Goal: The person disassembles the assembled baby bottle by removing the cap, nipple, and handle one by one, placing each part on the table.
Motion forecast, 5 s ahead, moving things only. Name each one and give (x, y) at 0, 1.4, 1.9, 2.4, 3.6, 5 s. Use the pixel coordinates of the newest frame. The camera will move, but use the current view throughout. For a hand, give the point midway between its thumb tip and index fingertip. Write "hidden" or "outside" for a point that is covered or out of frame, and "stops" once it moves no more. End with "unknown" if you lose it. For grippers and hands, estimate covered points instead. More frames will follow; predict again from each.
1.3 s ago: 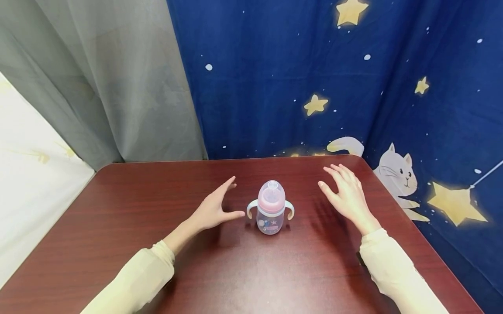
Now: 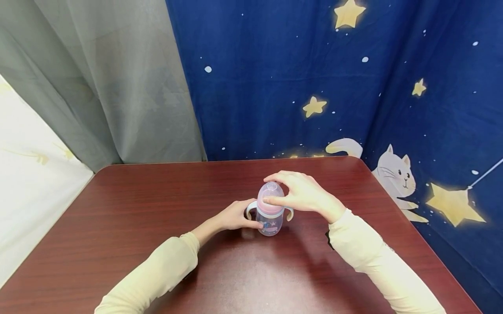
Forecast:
clear baby bottle with handles: (270, 222) (258, 213) (247, 207) (244, 208) (246, 206) (222, 209)
clear dome bottle cap: (271, 193) (271, 189) (276, 188) (277, 195) (286, 194) (314, 183)
pink nipple ring with straw: (270, 206) (266, 199) (266, 195) (266, 198) (272, 197) (251, 199)
left hand: (259, 217) (255, 207) (249, 202) (247, 203) (250, 205) (229, 205)
right hand: (261, 191) (264, 191) (269, 191) (265, 197) (273, 199) (302, 185)

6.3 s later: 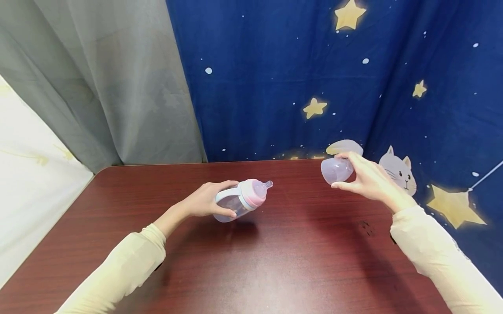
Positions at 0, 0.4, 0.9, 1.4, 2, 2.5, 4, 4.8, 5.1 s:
clear baby bottle with handles: (232, 204) (234, 206) (235, 209) (235, 208) (236, 209) (237, 210) (244, 212) stops
clear dome bottle cap: (336, 170) (336, 186) (338, 201) (339, 205) (341, 208) stops
pink nipple ring with straw: (256, 192) (258, 193) (259, 194) (259, 195) (261, 195) (262, 195) (270, 199) stops
left hand: (233, 200) (236, 203) (237, 204) (236, 204) (238, 205) (240, 206) (247, 208) (249, 209) unknown
right hand: (330, 172) (329, 187) (332, 200) (334, 206) (336, 208) (330, 194) (276, 176) (259, 197) (260, 201)

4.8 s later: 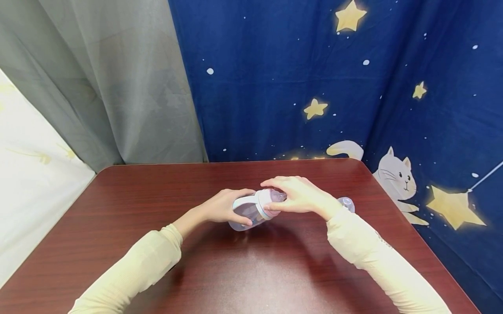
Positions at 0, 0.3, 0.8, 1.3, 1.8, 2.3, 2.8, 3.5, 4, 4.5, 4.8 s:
right hand: (260, 197) (261, 201) (261, 204) (261, 204) (262, 203) (261, 209) (264, 200) stops

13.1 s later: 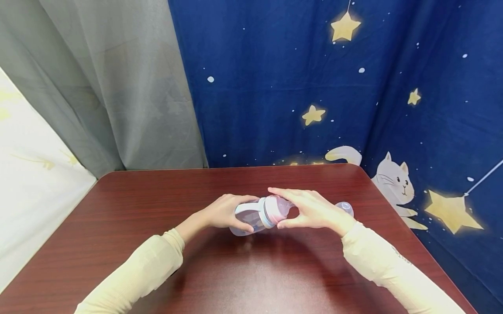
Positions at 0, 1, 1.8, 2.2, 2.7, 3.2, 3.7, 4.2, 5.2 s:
pink nipple ring with straw: (277, 208) (279, 207) (279, 209) (278, 209) (277, 210) (279, 209) (282, 204) (284, 197) (292, 181)
right hand: (269, 208) (268, 207) (268, 211) (267, 213) (268, 214) (269, 214) (272, 208) (274, 202) (281, 187)

